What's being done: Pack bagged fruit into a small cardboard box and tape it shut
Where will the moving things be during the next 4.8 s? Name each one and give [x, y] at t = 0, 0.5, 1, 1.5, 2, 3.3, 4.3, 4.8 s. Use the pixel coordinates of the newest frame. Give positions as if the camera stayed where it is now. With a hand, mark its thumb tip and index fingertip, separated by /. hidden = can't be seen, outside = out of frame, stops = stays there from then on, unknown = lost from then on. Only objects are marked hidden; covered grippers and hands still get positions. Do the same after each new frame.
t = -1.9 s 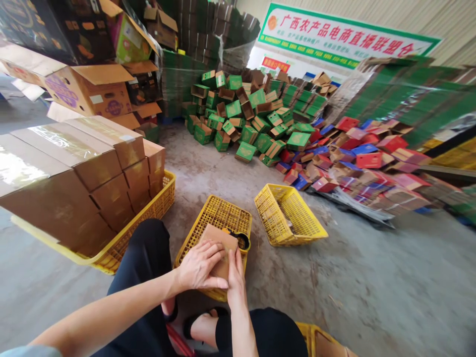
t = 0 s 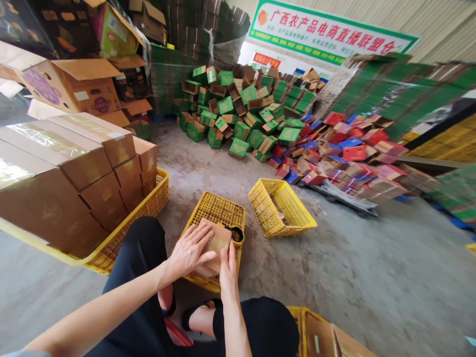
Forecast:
small brown cardboard box: [212, 248] [211, 246] [211, 245] [210, 246] [210, 246] [210, 247] [209, 247] [185, 239]
left hand: [215, 256]/[214, 232] [204, 254]/[202, 226] [205, 253]/[203, 226] [204, 253]/[202, 227] [204, 253]/[203, 227] [210, 270]/[210, 231] [206, 259]/[198, 222] [169, 226]/[167, 213]
right hand: [224, 247]/[230, 238] [216, 258]/[219, 242] [212, 249]/[216, 235] [208, 258]/[210, 241] [223, 247]/[223, 235] [216, 250]/[215, 236] [224, 250]/[227, 237] [206, 257]/[206, 248]

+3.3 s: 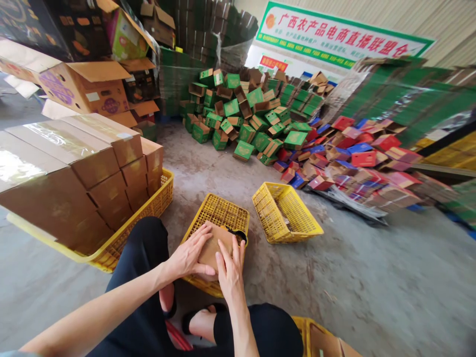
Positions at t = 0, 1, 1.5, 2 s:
small brown cardboard box: [213, 251] [212, 251] [188, 241] [210, 259]
left hand: [213, 275]/[213, 235] [208, 263]/[201, 224] [172, 228]/[171, 214] [186, 236]/[190, 237]
right hand: [219, 254]/[219, 240] [227, 255]/[231, 241] [208, 261]/[209, 251] [235, 272]/[241, 263]

